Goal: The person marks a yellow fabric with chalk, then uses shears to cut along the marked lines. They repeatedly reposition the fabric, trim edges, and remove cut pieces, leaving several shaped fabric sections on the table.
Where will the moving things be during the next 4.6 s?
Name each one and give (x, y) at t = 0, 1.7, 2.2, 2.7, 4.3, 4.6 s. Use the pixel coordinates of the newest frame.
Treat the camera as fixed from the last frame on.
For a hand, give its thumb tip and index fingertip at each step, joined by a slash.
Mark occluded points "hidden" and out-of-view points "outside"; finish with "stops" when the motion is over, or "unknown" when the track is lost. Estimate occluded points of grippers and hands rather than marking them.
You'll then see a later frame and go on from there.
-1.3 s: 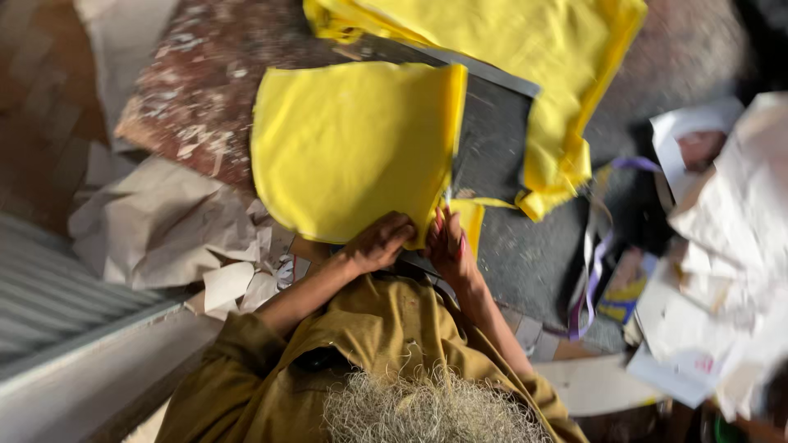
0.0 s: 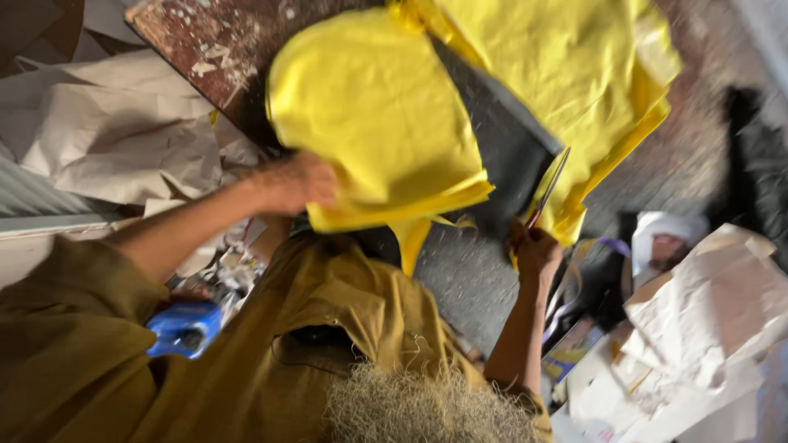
rounded yellow fabric piece: (376, 123) (387, 80) (370, 133) (356, 149) (378, 90) (378, 90)
red-handled shears: (537, 215) (562, 210) stops
left hand: (313, 198)/(326, 204) (293, 105)/(295, 94) (276, 124)/(274, 131) (305, 177)/(294, 148) unknown
right hand: (512, 219)/(514, 233) (498, 135)/(496, 127) (422, 251)/(419, 234) (391, 267)/(377, 253) (458, 244)/(458, 234) (458, 245)/(458, 243)

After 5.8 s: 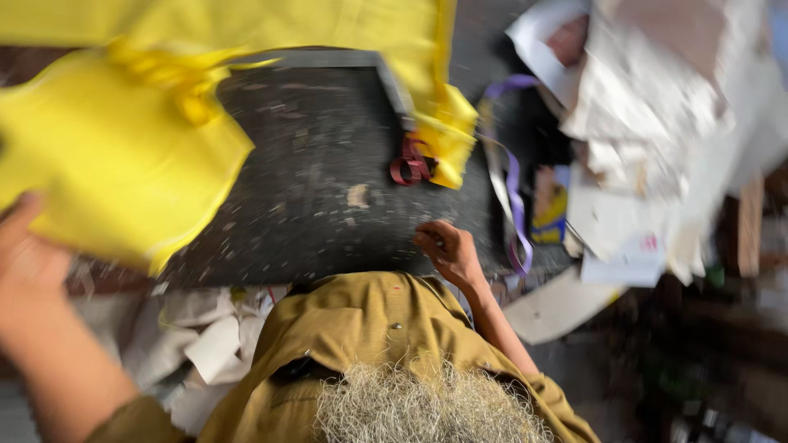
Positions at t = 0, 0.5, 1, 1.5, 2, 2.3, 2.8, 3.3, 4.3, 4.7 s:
rounded yellow fabric piece: (117, 154) outside (600, 48) stops
large yellow fabric sheet: (308, 22) (308, 22) (308, 22) (308, 22) (308, 22) (308, 22) (308, 22) (308, 22) (246, 105) (239, 143)
red-handled shears: (409, 141) (409, 141) (409, 141) (409, 141) (409, 141) (454, 112) (472, 111) (528, 125) stops
metal ruler: (308, 59) (308, 59) (308, 59) (308, 59) (308, 59) (308, 59) (308, 59) (308, 59) (319, 224) (460, 151)
yellow fabric scrap: hidden hidden hidden hidden (191, 100) (174, 96) (198, 143) (180, 288) hidden hidden
left hand: (67, 210)/(52, 191) outside outside (201, 95)/(193, 116) (179, 140)/(155, 124) (189, 141)/(181, 133) (205, 166)/(195, 160) (177, 238)/(167, 232) (282, 233)/(265, 192) (291, 201)/(290, 193)
right hand: (420, 237)/(419, 232) (486, 224)/(483, 217) (488, 214)/(486, 208) (480, 219)/(479, 210) (451, 197)/(456, 173) (422, 165)/(435, 129) (482, 135)/(486, 131) (472, 102)/(480, 75) (373, 240)/(366, 221) (488, 184)/(478, 181)

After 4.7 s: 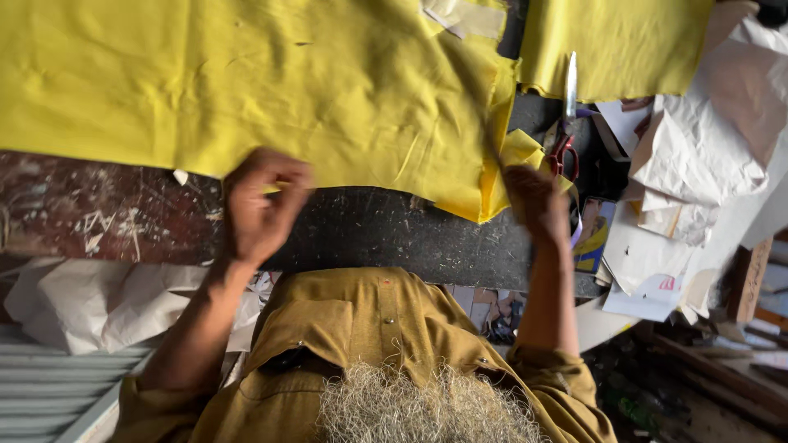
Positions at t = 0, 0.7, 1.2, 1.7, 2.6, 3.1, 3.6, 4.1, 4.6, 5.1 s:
large yellow fabric sheet: (265, 86) (265, 86) (323, 112) (303, 109) (300, 118) (286, 116) (322, 55) (333, 85) (347, 121) (347, 121)
metal ruler: (492, 141) (608, 125) stops
smartphone: (592, 235) (592, 235) (592, 235) (592, 235) (592, 235) (592, 235) (592, 235) (592, 235) (613, 221) (520, 190)
left hand: (309, 177)/(309, 169) (401, 439)/(408, 420) (406, 202)/(374, 207) (437, 222)/(447, 215) (107, 113)/(53, 90) (186, 90)/(120, 42) outside unknown
right hand: (518, 179)/(508, 175) (480, 183)/(498, 162) (474, 213)/(492, 194) (465, 226)/(453, 224) (525, 171)/(547, 166) (416, 202)/(454, 151) (595, 100)/(593, 82) (545, 174)/(552, 152) (578, 245)/(624, 238) (482, 217)/(515, 201)

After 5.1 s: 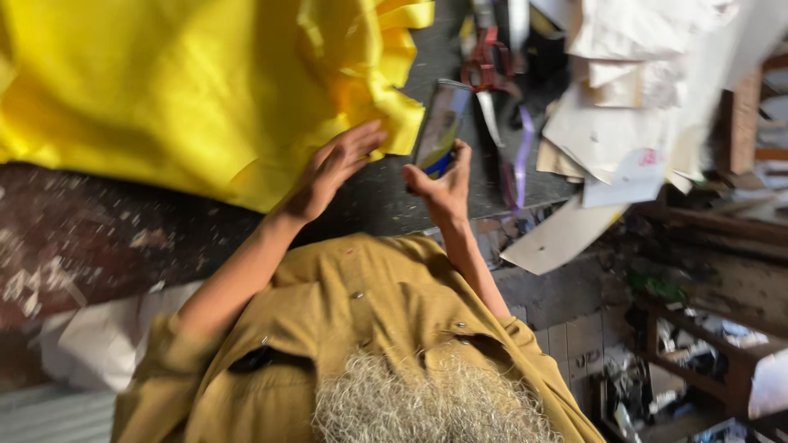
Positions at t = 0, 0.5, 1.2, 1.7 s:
smartphone: (440, 128) (326, 140) (339, 142) (358, 146)
left hand: (341, 147)/(369, 128) (275, 113)/(323, 97) (289, 112)/(336, 100) (312, 110)/(358, 103)
right hand: (408, 169)/(444, 140) (342, 194)/(339, 151) (355, 192)/(353, 154) (367, 195)/(368, 156)

